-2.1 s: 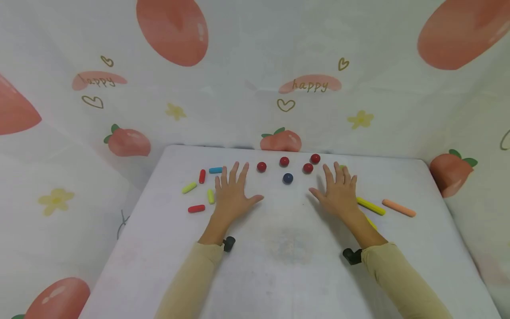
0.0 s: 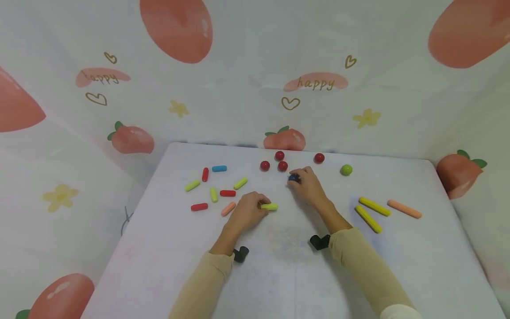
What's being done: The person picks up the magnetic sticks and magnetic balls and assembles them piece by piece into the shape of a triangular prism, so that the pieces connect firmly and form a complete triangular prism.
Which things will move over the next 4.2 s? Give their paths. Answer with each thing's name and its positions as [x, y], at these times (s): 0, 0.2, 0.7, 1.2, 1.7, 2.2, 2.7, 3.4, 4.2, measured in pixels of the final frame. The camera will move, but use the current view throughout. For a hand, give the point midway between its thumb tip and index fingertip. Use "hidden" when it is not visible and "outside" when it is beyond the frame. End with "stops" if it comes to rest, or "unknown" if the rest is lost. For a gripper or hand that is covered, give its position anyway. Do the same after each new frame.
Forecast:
dark blue magnetic ball: [294, 178] [297, 182] [302, 197] [307, 209] stops
red magnetic ball: [265, 166] [265, 166] [265, 166] [265, 166] [265, 166] [264, 165] [264, 165] [280, 203] [281, 207]
short lime-yellow magnetic stick: [269, 206] [270, 206] [275, 204] [291, 209] stops
left hand: [268, 210] [269, 209] [274, 207] [289, 212] [286, 202] [261, 162] [261, 167] [278, 203] [267, 196]
right hand: [288, 179] [290, 182] [297, 198] [303, 211] stops

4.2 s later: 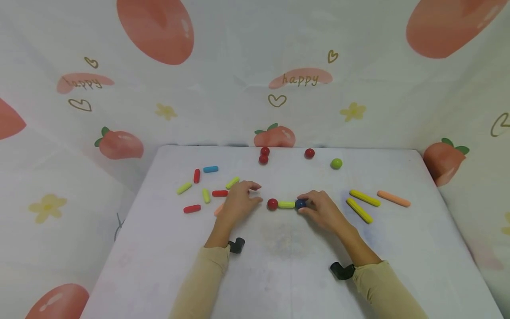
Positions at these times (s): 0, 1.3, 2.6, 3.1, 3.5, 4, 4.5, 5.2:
red magnetic ball: [263, 159] [263, 159] [263, 159] [264, 158] [267, 164] [281, 180] [282, 184] [285, 187]
short lime-yellow magnetic stick: [233, 183] [253, 178] [277, 194] stops
left hand: [259, 194] [255, 181] [264, 166] [262, 159] [265, 165] [279, 180] [281, 184] [281, 188]

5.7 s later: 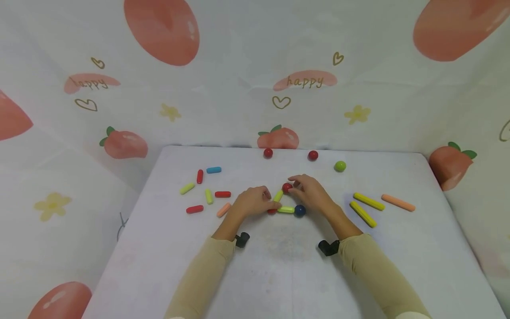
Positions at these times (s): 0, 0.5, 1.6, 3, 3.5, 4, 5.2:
dark blue magnetic ball: [300, 211] [300, 213] [294, 216] [272, 197] stops
red magnetic ball: [272, 210] [272, 210] [271, 200] [286, 178] stops
red magnetic ball: [287, 188] [287, 189] [293, 188] [301, 198] stops
short lime-yellow magnetic stick: [286, 210] [286, 212] [282, 209] [280, 186] stops
short lime-yellow magnetic stick: [278, 197] [279, 197] [282, 194] [292, 188] stops
short peach magnetic stick: [223, 210] [223, 210] [223, 210] [223, 210] [226, 208] [236, 200] [287, 198]
left hand: [273, 204] [271, 212] [270, 200] [229, 188] [223, 208] [236, 201] [284, 200]
right hand: [287, 186] [286, 189] [291, 188] [299, 200] stops

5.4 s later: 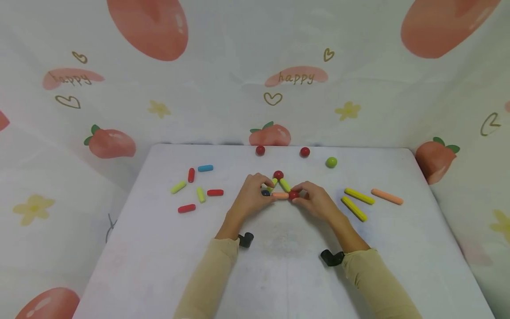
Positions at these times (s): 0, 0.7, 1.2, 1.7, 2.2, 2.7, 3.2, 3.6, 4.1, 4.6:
short red magnetic stick: [215, 192] [215, 192] [216, 192] [216, 192] [224, 192] [255, 184] [265, 189] [270, 191] stops
left hand: [273, 195] [265, 197] [236, 187] [217, 189] [224, 192] [252, 184] [264, 189] [264, 189] [251, 157] [259, 148]

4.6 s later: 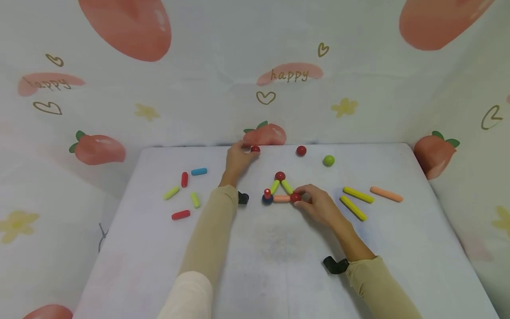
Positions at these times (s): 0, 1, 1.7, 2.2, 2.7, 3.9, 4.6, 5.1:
dark blue magnetic ball: [268, 199] [268, 199] [268, 199] [264, 198] [265, 191] [269, 187] [270, 183] [270, 182]
red magnetic ball: [280, 176] [280, 176] [280, 176] [281, 180] [290, 185] [296, 189] [295, 190] [294, 194]
red magnetic ball: [295, 198] [295, 199] [295, 198] [292, 202] [285, 208] [280, 210] [274, 207] [270, 207]
red magnetic ball: [255, 150] [257, 168] [265, 187] [262, 183] [263, 177] [269, 172] [271, 167] [271, 167]
short lime-yellow magnetic stick: [287, 187] [287, 187] [287, 187] [286, 192] [287, 197] [288, 201] [286, 200] [282, 201]
short peach magnetic stick: [281, 198] [281, 198] [281, 198] [277, 202] [274, 200] [274, 199] [272, 195] [270, 193]
short red magnetic stick: [267, 193] [267, 193] [265, 192] [263, 192] [265, 185] [269, 180] [270, 176] [271, 175]
short blue magnetic stick: [199, 171] [199, 171] [199, 171] [199, 171] [199, 171] [207, 171] [254, 190] [266, 200]
left hand: [253, 149] [255, 169] [264, 188] [260, 195] [260, 190] [204, 172] [253, 192] [266, 203]
right hand: [293, 200] [293, 200] [292, 200] [288, 205] [289, 183] [294, 189] [294, 191] [292, 195]

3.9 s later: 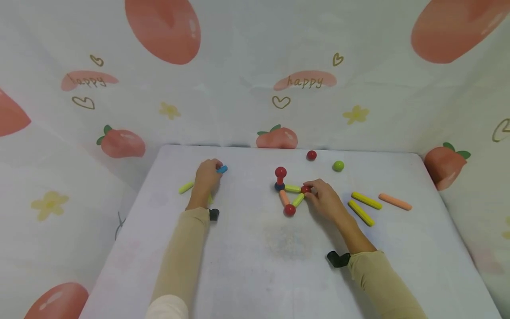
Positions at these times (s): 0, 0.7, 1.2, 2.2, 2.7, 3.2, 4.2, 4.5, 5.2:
red magnetic ball: [306, 190] [305, 191] [304, 194] [300, 200] stops
red magnetic ball: [289, 210] [284, 207] [280, 206] [274, 203] stops
green magnetic ball: [338, 166] [338, 166] [338, 166] [338, 166] [338, 166] [339, 165] [283, 184] [276, 187] [273, 191]
short lime-yellow magnetic stick: [298, 200] [296, 199] [292, 200] [287, 202] stops
short blue magnetic stick: [222, 169] [266, 189] [276, 198] [271, 197] stops
left hand: [218, 170] [264, 190] [276, 201] [273, 203] stops
right hand: [304, 191] [303, 192] [301, 196] [297, 203] [317, 177] [335, 164] [280, 187] [273, 189] [287, 192]

